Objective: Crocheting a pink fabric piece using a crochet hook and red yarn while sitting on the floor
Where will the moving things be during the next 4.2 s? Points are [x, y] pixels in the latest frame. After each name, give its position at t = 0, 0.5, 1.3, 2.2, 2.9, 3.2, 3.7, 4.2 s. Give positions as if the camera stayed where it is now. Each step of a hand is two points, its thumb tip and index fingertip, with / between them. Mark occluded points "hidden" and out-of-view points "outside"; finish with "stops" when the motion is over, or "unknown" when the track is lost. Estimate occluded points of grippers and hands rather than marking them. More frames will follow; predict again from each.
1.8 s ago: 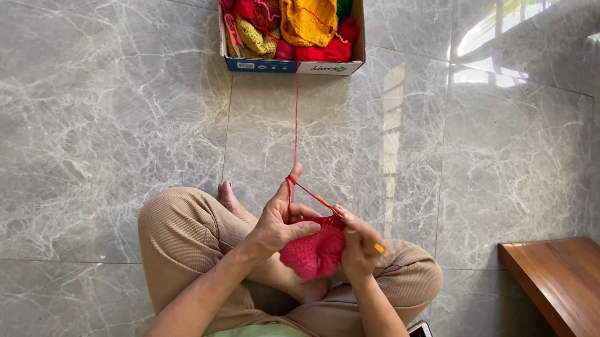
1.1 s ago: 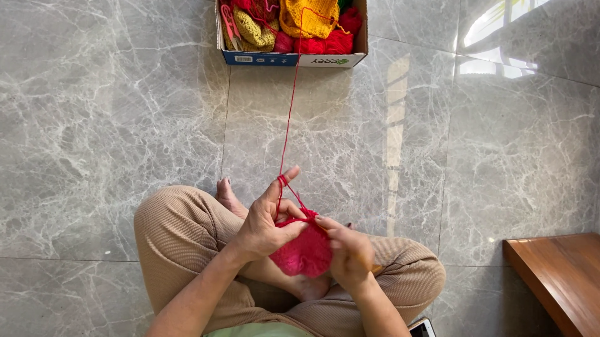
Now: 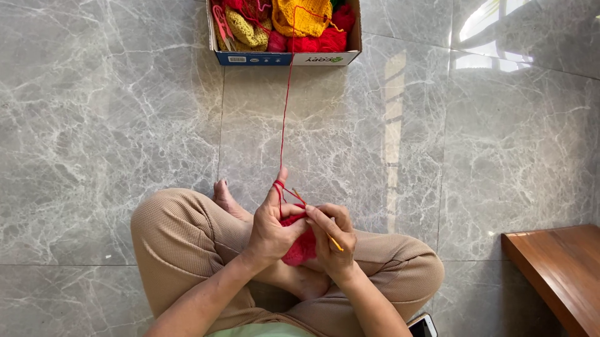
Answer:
pink crocheted piece: [298, 238] [290, 239] [285, 258] [287, 260] [296, 210] [306, 230] [306, 236] [300, 226]
orange crochet hook: [319, 221] [355, 229] [356, 244] [348, 226] [348, 215] [340, 213] [345, 219] [332, 226]
left hand: [309, 222]/[283, 172] [297, 223]/[303, 172] [288, 240]/[314, 188] [296, 236]/[315, 197] [305, 220]/[298, 212] [311, 226]/[303, 192] [311, 221]/[306, 175] [314, 218]/[271, 161]
right hand: [311, 221]/[309, 211] [351, 230]/[346, 225] [356, 251]/[348, 239] [358, 226]/[348, 225] [347, 215]/[345, 211] [341, 215]/[338, 206] [337, 222]/[339, 216] [316, 226]/[317, 218]

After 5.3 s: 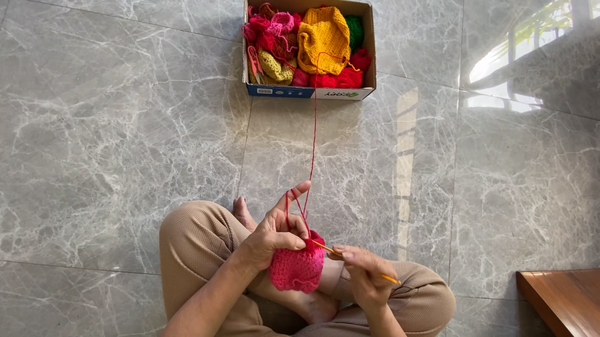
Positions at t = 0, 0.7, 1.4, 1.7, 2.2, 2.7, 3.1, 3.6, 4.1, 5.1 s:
pink crocheted piece: [297, 264] [302, 256] [324, 259] [318, 259] [320, 273] [320, 265] [310, 268] [319, 263] [311, 261] [306, 270]
orange crochet hook: [356, 263] [359, 250] [362, 239] [351, 253] [365, 241] [363, 262] [345, 258] [365, 247] [333, 254] [339, 259]
left hand: [300, 244]/[308, 184] [310, 244]/[312, 190] [317, 250]/[299, 182] [321, 250]/[303, 184] [317, 252]/[314, 193] [316, 248]/[311, 196] [316, 248]/[305, 190] [324, 252]/[318, 200] [324, 251]/[324, 220] [310, 251]/[319, 196]
right hand: [347, 264]/[345, 260] [358, 251]/[356, 245] [352, 241]/[349, 235] [341, 246]/[339, 242] [376, 239]/[364, 244] [354, 259]/[351, 253] [338, 259]/[338, 252] [370, 250]/[359, 245] [315, 260]/[325, 249] [334, 258]/[331, 251]

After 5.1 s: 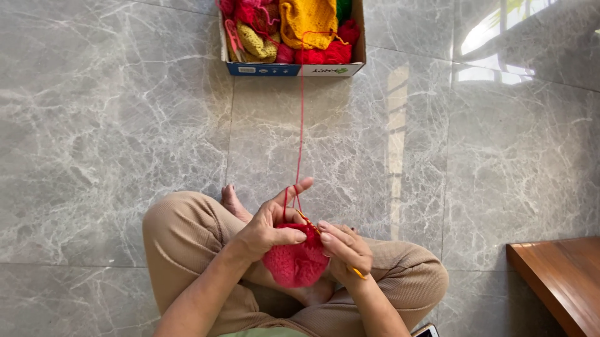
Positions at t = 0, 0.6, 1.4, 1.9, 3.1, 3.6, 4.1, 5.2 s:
pink crocheted piece: [296, 256] [299, 254] [312, 236] [312, 259] [307, 252] [311, 235] [305, 250] [305, 257]
orange crochet hook: [331, 244] [358, 231] [339, 243] [357, 228] [346, 241] [329, 235] [335, 243] [349, 246]
left hand: [300, 237]/[309, 180] [303, 237]/[319, 196] [314, 238]/[310, 185] [306, 240]/[314, 201] [308, 232]/[312, 193] [318, 232]/[308, 185] [314, 240]/[314, 191] [309, 239]/[318, 197]
right hand: [325, 243]/[322, 237] [366, 233]/[354, 229] [334, 237]/[332, 233] [368, 228]/[357, 229] [339, 239]/[336, 234] [322, 231]/[320, 226] [328, 241]/[326, 235] [341, 245]/[338, 240]

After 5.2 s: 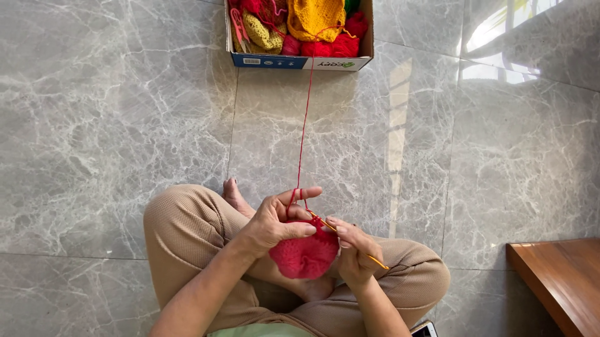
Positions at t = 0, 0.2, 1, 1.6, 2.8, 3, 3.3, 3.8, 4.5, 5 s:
pink crocheted piece: [305, 250] [292, 252] [320, 260] [324, 247] [316, 248] [308, 238] [308, 243] [314, 244] [312, 246] [313, 249]
orange crochet hook: [349, 240] [356, 244] [359, 223] [373, 224] [362, 237] [329, 234] [363, 244] [357, 228] [357, 244] [362, 225]
left hand: [309, 232]/[318, 190] [299, 233]/[315, 199] [300, 221]/[301, 168] [322, 248]/[312, 175] [311, 228]/[315, 190] [314, 229]/[313, 187] [303, 225]/[313, 199] [317, 228]/[319, 207] [314, 236]/[322, 208] [318, 236]/[298, 169]
right hand: [340, 238]/[338, 233] [349, 245]/[343, 236] [368, 221]/[357, 222] [361, 225]/[359, 224] [357, 236]/[355, 233] [322, 233]/[322, 229] [357, 242]/[354, 235] [359, 228]/[352, 224] [353, 244]/[349, 236] [374, 228]/[362, 224]

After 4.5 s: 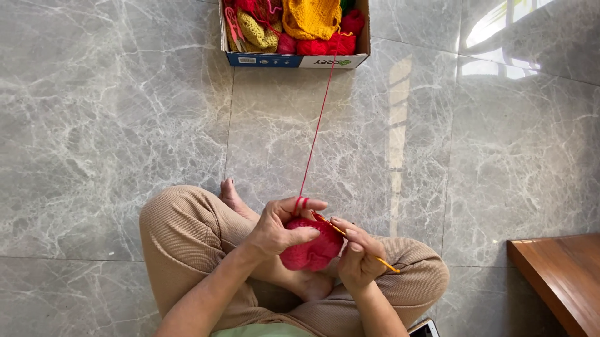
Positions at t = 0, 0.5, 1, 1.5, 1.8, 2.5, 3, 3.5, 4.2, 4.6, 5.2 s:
pink crocheted piece: [311, 244] [312, 248] [303, 244] [291, 249] [294, 252] [310, 253] [289, 258] [298, 250] [292, 214] [290, 215] [289, 207]
orange crochet hook: [356, 242] [361, 223] [326, 231] [353, 244] [354, 246] [351, 247] [349, 253] [357, 240] [331, 225] [327, 228] [349, 215]
left hand: [313, 235]/[321, 207] [317, 235]/[296, 167] [315, 231]/[293, 186] [299, 233]/[301, 165] [300, 238]/[306, 170] [309, 231]/[297, 173] [285, 229]/[306, 185] [300, 236]/[316, 188] [310, 231]/[310, 215] [311, 233]/[319, 197] [301, 216]/[307, 190]
right hand: [352, 243]/[348, 234] [373, 226]/[361, 222] [318, 234]/[319, 225] [350, 247]/[344, 238] [350, 249]/[345, 241] [343, 244]/[343, 236] [347, 256]/[342, 246] [358, 242]/[353, 235] [324, 226]/[321, 217] [320, 229]/[318, 221] [338, 221]/[333, 220]

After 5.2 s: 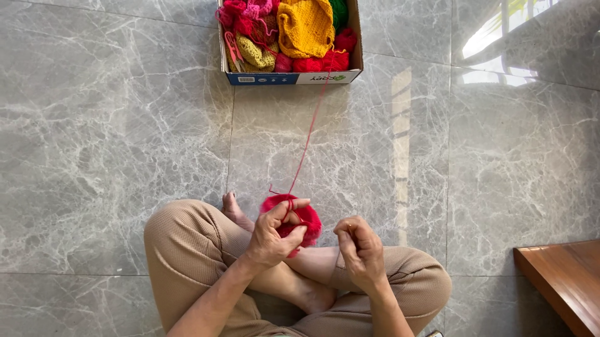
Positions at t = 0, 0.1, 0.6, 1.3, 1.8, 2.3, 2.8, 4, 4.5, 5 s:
pink crocheted piece: [292, 222] [306, 236] [311, 249] [314, 256] [314, 257] [310, 250] [313, 236] [311, 247] [309, 250] [312, 261]
orange crochet hook: [350, 227] [344, 229] [351, 229] [362, 229] [362, 232] [333, 234] [329, 242] [352, 259] [360, 257] [351, 239]
left hand: [303, 230]/[308, 204] [307, 234]/[312, 205] [315, 240]/[321, 219] [313, 241]/[306, 229] [314, 246]/[313, 234] [315, 246]/[301, 187] [310, 245]/[298, 185] [306, 243]/[314, 205] [302, 242]/[316, 211] [316, 246]/[312, 201]
right hand: [340, 234]/[335, 233] [332, 234]/[330, 225] [340, 224]/[337, 223] [381, 228]/[360, 227] [379, 230]/[358, 228] [336, 237]/[328, 232] [324, 240]/[322, 232] [341, 254]/[340, 249] [355, 257]/[353, 249] [358, 242]/[346, 237]

